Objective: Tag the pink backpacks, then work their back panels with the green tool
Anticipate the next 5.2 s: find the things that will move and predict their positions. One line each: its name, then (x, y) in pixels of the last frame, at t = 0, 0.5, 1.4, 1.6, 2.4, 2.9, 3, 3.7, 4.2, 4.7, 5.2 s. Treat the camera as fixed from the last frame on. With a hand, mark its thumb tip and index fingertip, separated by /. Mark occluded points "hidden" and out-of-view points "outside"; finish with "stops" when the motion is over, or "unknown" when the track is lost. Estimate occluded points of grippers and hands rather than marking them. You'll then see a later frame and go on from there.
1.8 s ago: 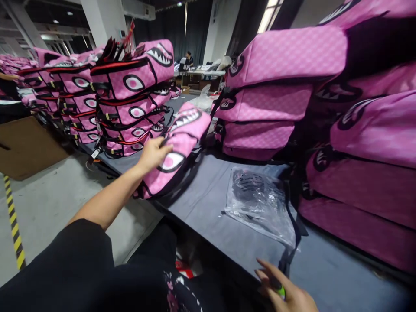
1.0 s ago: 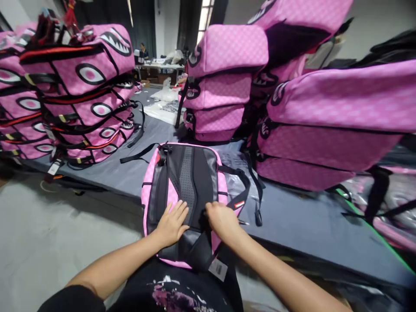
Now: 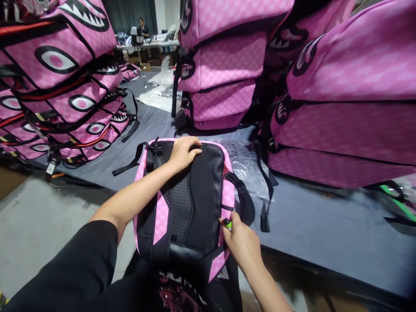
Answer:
pink shark backpack with black back panel: (185, 204) (186, 202) (180, 195) (180, 195) (177, 188) (176, 188) (177, 187) (177, 188) (180, 180) (161, 193) (170, 239)
green pen-shaped tool: (228, 224) (227, 224) (221, 225) (254, 232) (235, 203) (231, 201) (230, 201) (229, 201) (235, 201) (239, 242) (209, 242)
left hand: (200, 150)/(200, 146) (173, 121)/(176, 129) (205, 179)/(195, 168) (201, 197)/(201, 185) (205, 195)/(204, 194) (205, 195)/(203, 193) (205, 195)/(203, 193) (205, 193)/(202, 190) (202, 187)/(198, 188) (189, 217)/(178, 198) (179, 185)/(186, 175)
right hand: (223, 221)/(227, 222) (224, 220)/(227, 220) (220, 221)/(222, 219) (234, 217)/(234, 215) (216, 193)/(220, 198) (213, 194)/(216, 197) (213, 194)/(216, 197) (214, 195)/(216, 194) (215, 194)/(216, 194) (206, 221)/(213, 210) (199, 223)/(197, 211)

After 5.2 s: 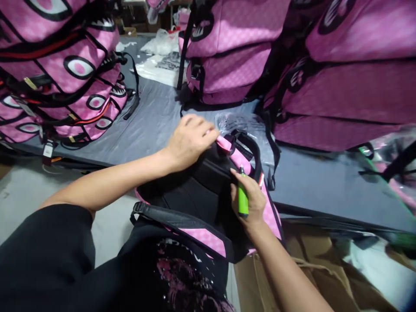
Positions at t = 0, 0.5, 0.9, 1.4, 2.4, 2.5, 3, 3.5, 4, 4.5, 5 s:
pink shark backpack with black back panel: (205, 199) (214, 193) (214, 196) (211, 192) (205, 186) (204, 186) (206, 184) stops
green pen-shaped tool: (242, 198) (232, 198) (239, 199) (236, 178) (224, 170) stops
left hand: (213, 150)/(218, 141) (214, 160)/(236, 135) (212, 163)/(235, 140) (213, 158)/(229, 137) (208, 151)/(221, 133) (208, 152)/(221, 133) (209, 148)/(220, 133) stops
right hand: (227, 185)/(230, 173) (219, 190)/(224, 180) (224, 188)/(228, 175) (226, 173)/(221, 168) (218, 172)/(212, 168) (218, 172)/(212, 168) (214, 170)/(213, 167) (214, 168)/(214, 167) stops

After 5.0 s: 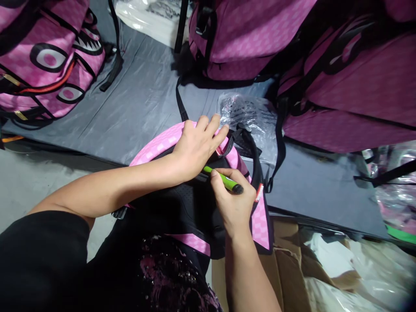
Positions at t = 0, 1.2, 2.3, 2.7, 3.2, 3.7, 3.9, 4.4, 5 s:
pink shark backpack with black back panel: (198, 191) (198, 212) (187, 207) (182, 204) (178, 202) (178, 202) (178, 201) (177, 200) (167, 192)
green pen-shaped tool: (223, 179) (164, 188) (149, 179) (149, 178) (149, 177) (151, 176) (148, 175) (149, 177) (144, 175)
left hand: (208, 144)/(227, 126) (138, 173)/(160, 136) (134, 163)/(152, 132) stops
right hand: (216, 172)/(215, 173) (155, 189)/(157, 185) (144, 181)/(141, 175) (143, 179)/(141, 173) (143, 178)/(141, 172) (143, 177)/(141, 171) (142, 178)/(139, 171) stops

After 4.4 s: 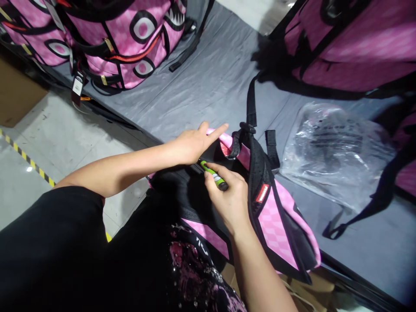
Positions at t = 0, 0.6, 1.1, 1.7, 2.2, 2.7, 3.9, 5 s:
pink shark backpack with black back panel: (235, 208) (224, 195) (223, 201) (227, 204) (248, 230) (228, 226) (215, 208) hidden
green pen-shaped tool: (213, 174) (212, 170) (289, 189) (365, 207) outside (281, 181) (232, 164) hidden
small black and pink tag card: hidden hidden hidden hidden (362, 203) (248, 152) hidden hidden
left hand: (197, 151)/(226, 125) (196, 152)/(226, 124) (195, 151)/(224, 124) (194, 149)/(224, 124) (230, 158)/(245, 124) (197, 166)/(195, 148) (180, 162)/(179, 144) unknown
right hand: (206, 172)/(203, 164) (210, 173)/(205, 166) (324, 196)/(329, 182) (333, 181)/(323, 181) (402, 205)/(377, 207) (254, 170)/(249, 168) (196, 159)/(192, 158) unknown

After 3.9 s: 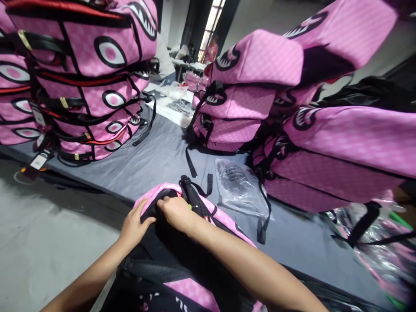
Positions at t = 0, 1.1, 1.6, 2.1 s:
pink shark backpack with black back panel: (188, 251) hidden hidden outside
green pen-shaped tool: (189, 206) hidden outside (394, 297)

